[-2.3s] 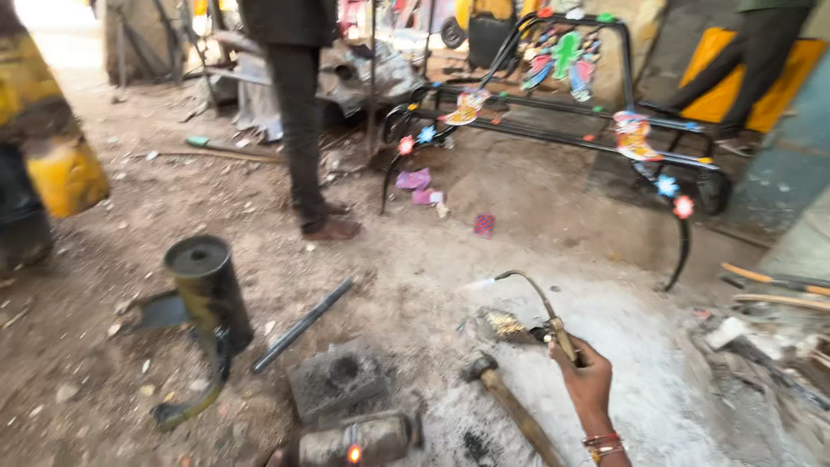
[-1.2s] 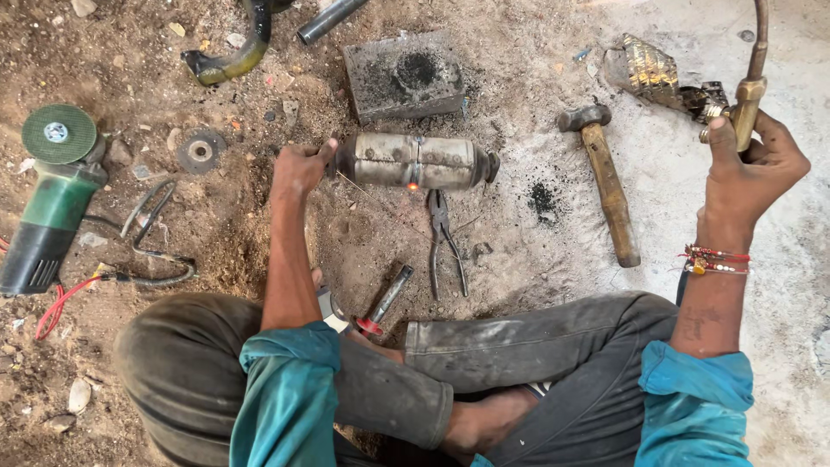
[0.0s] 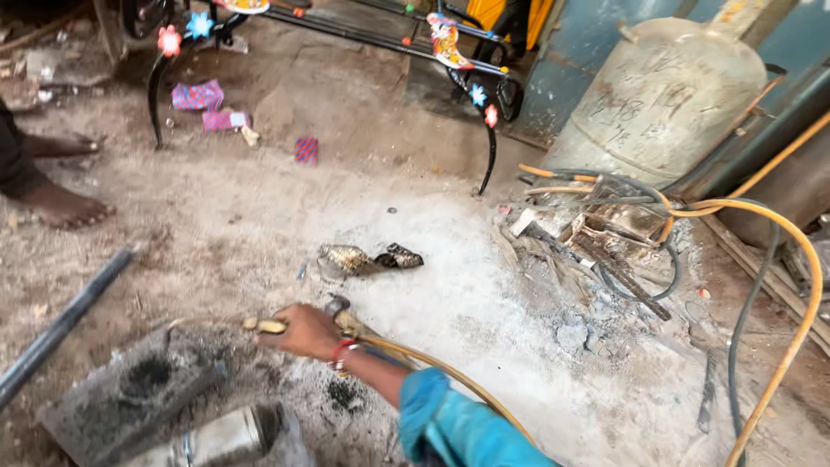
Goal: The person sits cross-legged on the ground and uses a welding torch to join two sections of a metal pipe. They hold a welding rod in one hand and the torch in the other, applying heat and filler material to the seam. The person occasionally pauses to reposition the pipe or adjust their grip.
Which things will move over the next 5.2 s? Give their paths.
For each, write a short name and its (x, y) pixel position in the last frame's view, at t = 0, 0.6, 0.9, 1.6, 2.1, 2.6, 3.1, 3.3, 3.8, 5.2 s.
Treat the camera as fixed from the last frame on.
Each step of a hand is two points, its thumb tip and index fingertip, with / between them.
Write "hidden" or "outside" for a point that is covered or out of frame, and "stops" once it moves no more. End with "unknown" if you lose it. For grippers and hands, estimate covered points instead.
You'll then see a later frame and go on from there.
brass gas welding torch: (259, 326) (282, 318) (282, 318) (282, 318) (282, 318) (282, 318) (282, 318) (282, 318) (282, 318) (266, 318)
wooden-handled hammer: (345, 318) (351, 276) (355, 311) (273, 381) (257, 434) (251, 430) (240, 442) (239, 434) (249, 419) (299, 343)
cylindrical metal exhaust pipe: (207, 441) (207, 441) (207, 441) (199, 427) (188, 430) (189, 429) (182, 429) (186, 425) stops
left hand: (118, 415)/(106, 437) outside outside outside outside outside outside outside outside outside
right hand: (256, 349)/(274, 340) (324, 298)/(335, 279) (343, 318)/(353, 304) (257, 378)/(254, 356) (244, 427)/(241, 393) (239, 424)/(237, 400) (231, 432)/(228, 407) (232, 427)/(228, 403) (241, 411)/(237, 387) (281, 332)/(286, 320)

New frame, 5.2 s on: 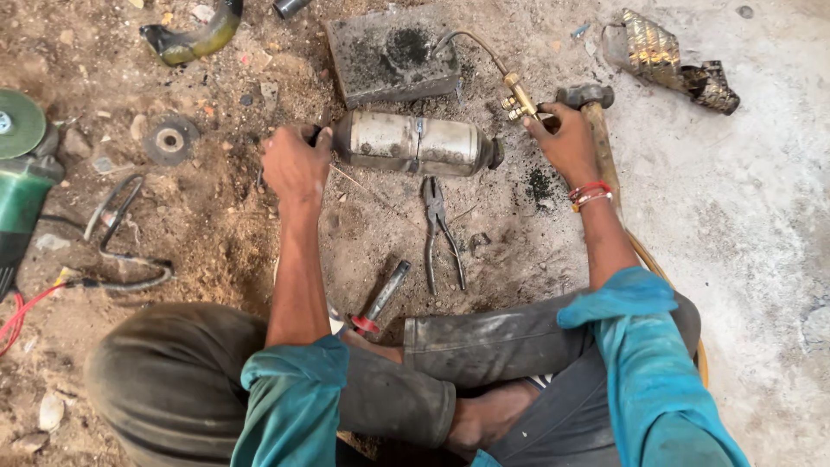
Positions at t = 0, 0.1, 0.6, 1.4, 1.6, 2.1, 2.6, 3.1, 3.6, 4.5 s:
brass gas welding torch: (520, 96) (522, 100) (550, 156) (522, 180) (582, 147) (811, 111) outside outside outside (730, 93)
cylindrical metal exhaust pipe: (415, 144) (412, 142) (414, 132) (414, 135) (416, 136) (404, 169) (407, 168) (407, 161) (423, 145) (423, 145)
left hand: (323, 135)/(315, 133) (324, 134)/(319, 138) (325, 130)/(313, 154) (322, 131)/(317, 149) (322, 130)/(315, 150) (321, 159)/(305, 159) (329, 156)/(311, 156) (326, 148)/(308, 146) (333, 153)/(314, 144) (376, 215)/(385, 198)
right hand: (529, 121)/(540, 112) (527, 122)/(539, 106) (545, 168)/(562, 154) (523, 186)/(541, 173) (577, 149)/(594, 148) (762, 127)/(786, 139) outside outside (790, 74)/(819, 68) (678, 115)/(707, 113)

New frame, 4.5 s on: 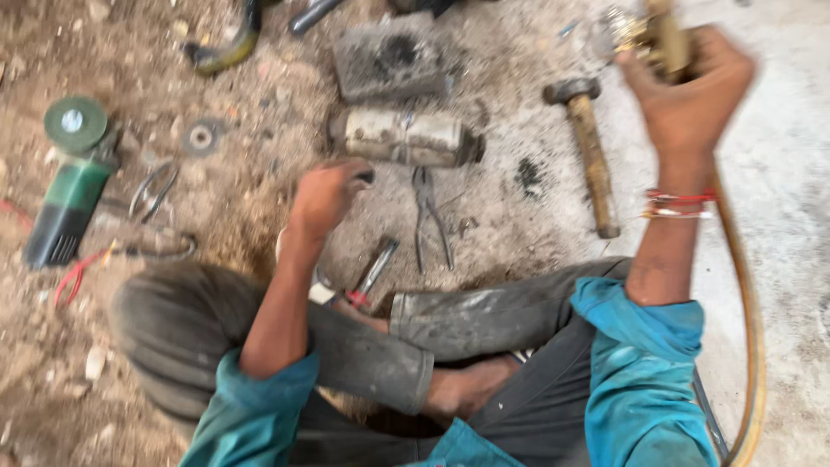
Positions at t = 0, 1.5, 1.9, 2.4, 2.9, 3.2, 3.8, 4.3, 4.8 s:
brass gas welding torch: (667, 32) (520, 84) (511, 95) (508, 96) stops
thin copper-colored welding rod: hidden (239, 107) (222, 120) (233, 114) (237, 113) (240, 110) (242, 107) (246, 108) (250, 108)
left hand: (359, 184)/(366, 168) (315, 85)/(306, 84) (336, 97)/(327, 90) stops
right hand: (626, 62)/(652, 57) (512, 103)/(524, 87) (508, 114)/(511, 100) (505, 116)/(507, 104) (504, 118)/(508, 107) (504, 118)/(508, 108) (503, 123)/(517, 119) stops

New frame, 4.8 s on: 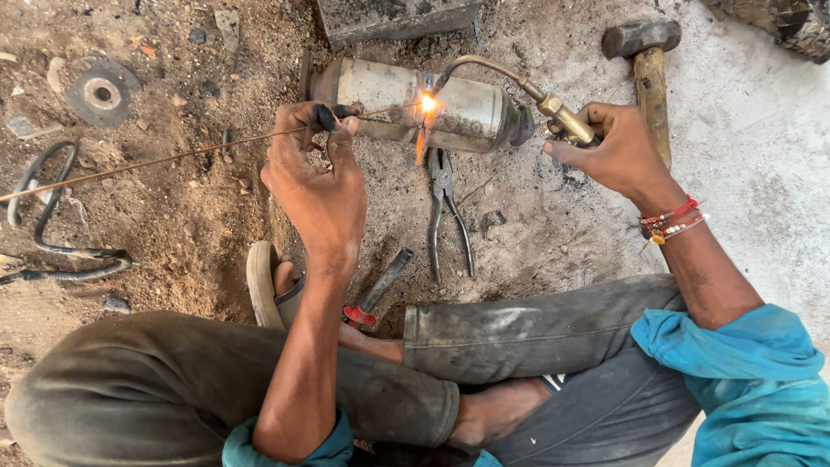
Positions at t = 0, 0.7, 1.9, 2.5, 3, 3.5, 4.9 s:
right hand: (550, 151)/(567, 145) (550, 152)/(564, 142) (549, 145)/(553, 119) stops

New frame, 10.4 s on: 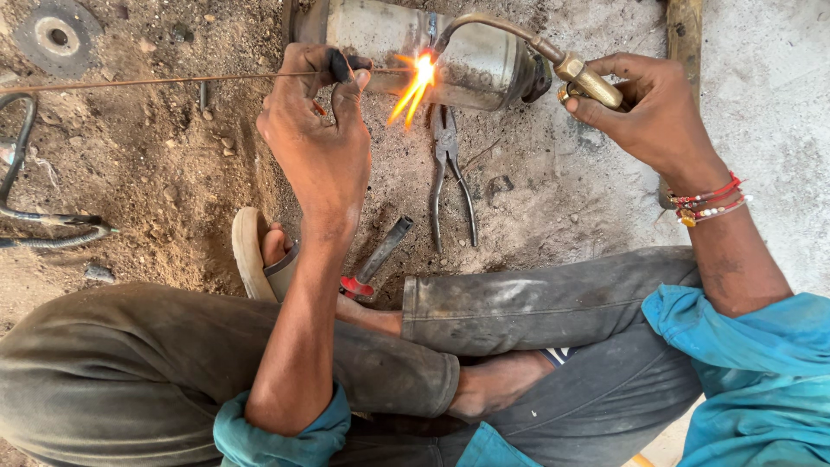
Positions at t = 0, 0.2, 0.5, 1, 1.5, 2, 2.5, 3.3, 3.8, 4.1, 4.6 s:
brass gas welding torch: (580, 75) (581, 76) (582, 76) (584, 74) (582, 74) (582, 74) (673, 27) (576, 79) stops
thin copper-colored welding rod: (207, 79) (209, 80) (210, 78) (209, 75) (209, 74) (210, 78) (284, 80) (258, 205) stops
left hand: (354, 75)/(344, 71) (355, 76)/(345, 67) (354, 76)/(344, 68) (355, 72)/(346, 66) (354, 73)/(344, 67) (355, 74)/(349, 68) (309, 79)/(264, 79) (337, 147)/(321, 150) (340, 152)/(327, 148) stops
right hand: (570, 109)/(577, 80) (570, 109)/(577, 80) (571, 109)/(578, 79) (572, 108)/(579, 78) (571, 107)/(578, 79) (571, 107)/(581, 77) (625, 76)/(653, 63) (563, 117)/(595, 103) stops

